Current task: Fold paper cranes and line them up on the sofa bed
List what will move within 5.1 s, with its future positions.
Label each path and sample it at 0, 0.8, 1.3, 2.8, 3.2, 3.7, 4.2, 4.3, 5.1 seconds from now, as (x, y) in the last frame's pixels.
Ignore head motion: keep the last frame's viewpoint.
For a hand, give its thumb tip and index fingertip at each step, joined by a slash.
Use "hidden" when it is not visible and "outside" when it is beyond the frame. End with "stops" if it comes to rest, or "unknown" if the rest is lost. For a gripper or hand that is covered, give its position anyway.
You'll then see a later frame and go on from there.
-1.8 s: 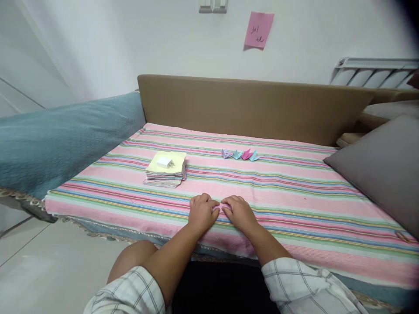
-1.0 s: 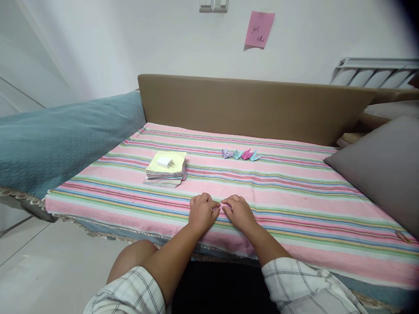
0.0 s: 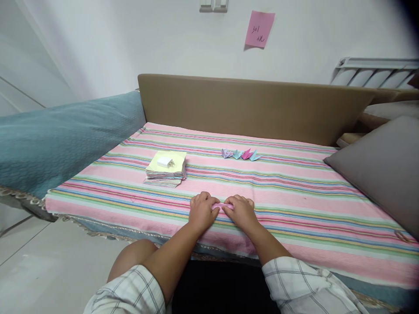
left hand: (218, 208)/(219, 202) (220, 205)/(219, 203) (221, 205)/(219, 203) (219, 207)/(219, 206) (219, 208)/(219, 208) (217, 209)/(220, 209) (217, 209)/(219, 209) (218, 209)/(219, 209) (215, 212)/(215, 214)
right hand: (224, 206)/(225, 206) (237, 207)/(234, 205) (225, 212)/(220, 208) (224, 208)/(222, 206) (224, 208)/(221, 208) (226, 210)/(222, 209) (227, 211)/(223, 211) (227, 211)/(223, 211) (231, 210)/(227, 210)

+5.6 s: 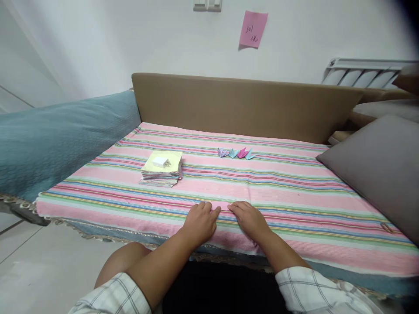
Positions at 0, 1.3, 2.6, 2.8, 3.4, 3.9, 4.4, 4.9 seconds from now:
left hand: (213, 221)/(220, 209) (212, 219)/(213, 210) (214, 205)/(211, 207) (214, 206)/(213, 207) (206, 205)/(211, 194) (210, 203)/(214, 198) (213, 212)/(213, 206) (215, 207)/(214, 206)
right hand: (235, 211)/(226, 207) (222, 216)/(218, 208) (221, 206)/(218, 208) (221, 205)/(219, 209) (221, 206)/(218, 206) (221, 207)/(218, 206) (220, 212)/(219, 210) (222, 206)/(219, 205)

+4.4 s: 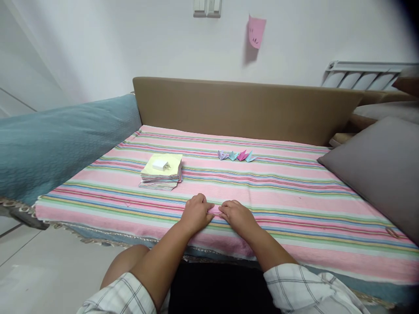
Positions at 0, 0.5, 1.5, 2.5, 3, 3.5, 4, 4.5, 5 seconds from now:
left hand: (213, 215)/(213, 209) (215, 210)/(214, 210) (216, 206)/(214, 206) (214, 215)/(213, 205) stops
right hand: (220, 215)/(219, 213) (222, 210)/(219, 209) (221, 206)/(219, 203) (222, 211)/(218, 207) (222, 211)/(218, 205) (222, 207)/(219, 207) (220, 208)/(220, 209) (220, 210)/(222, 211) (222, 212)/(220, 214)

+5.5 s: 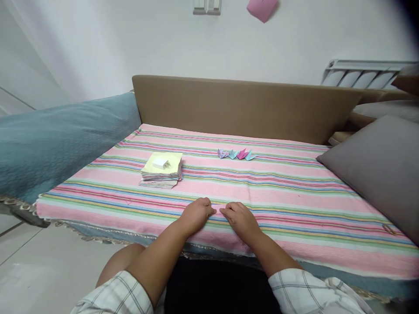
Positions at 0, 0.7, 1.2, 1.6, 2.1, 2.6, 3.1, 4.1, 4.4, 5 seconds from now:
left hand: (216, 212)/(213, 215) (206, 210)/(206, 213) (218, 213)/(219, 208) (217, 213)/(219, 206) (217, 213)/(219, 207) (217, 212)/(219, 206) (218, 213)/(219, 206) (218, 213)/(220, 210) (218, 212)/(220, 208) (217, 213)/(221, 206)
right hand: (224, 213)/(220, 212) (226, 213)/(222, 214) (227, 215)/(221, 214) (232, 218)/(224, 215) (227, 213)/(222, 204) (236, 208)/(232, 204) (228, 202)/(232, 211) (228, 217)/(221, 207) (219, 229)/(217, 210) (229, 223)/(228, 207)

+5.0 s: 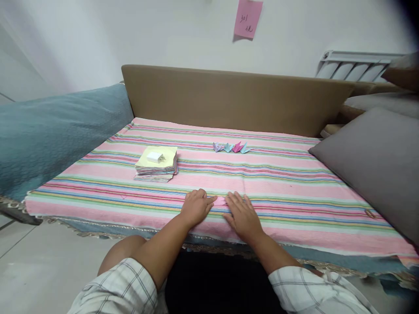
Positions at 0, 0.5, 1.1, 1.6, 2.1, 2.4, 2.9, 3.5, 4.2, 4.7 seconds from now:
pink origami paper: (220, 201) (212, 202) (210, 202) (214, 202) (215, 208) stops
left hand: (213, 205)/(217, 199) (208, 204)/(209, 197) (203, 200)/(208, 196) (209, 200)/(211, 196) (209, 206)/(212, 199) (209, 208)/(213, 203) (211, 220)/(213, 203) (212, 215)/(212, 204) (213, 209)/(212, 205) (211, 206)/(209, 205)
right hand: (224, 214)/(224, 199) (212, 221)/(214, 202) (214, 215)/(212, 203) (218, 204)/(214, 203) (218, 204)/(214, 205) (218, 208)/(214, 205) (217, 214)/(213, 206) (219, 212)/(214, 206) (216, 207)/(215, 207) (216, 204)/(216, 206)

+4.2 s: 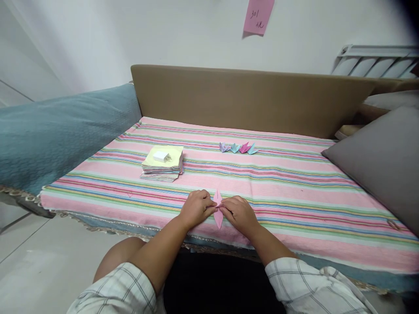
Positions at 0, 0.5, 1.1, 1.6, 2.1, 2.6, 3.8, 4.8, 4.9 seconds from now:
left hand: (218, 210)/(217, 206) (216, 208)/(214, 206) (216, 204)/(212, 207) (216, 204)/(211, 205) (215, 204)/(215, 200) (216, 203)/(214, 198) (218, 204)/(219, 203) (215, 206)/(211, 198) (215, 205)/(209, 198)
right hand: (221, 208)/(220, 208) (221, 206)/(221, 207) (222, 203)/(224, 208) (221, 204)/(225, 206) (220, 204)/(220, 202) (220, 204)/(219, 199) (220, 204)/(216, 190) (222, 204)/(215, 201) (221, 205)/(213, 201)

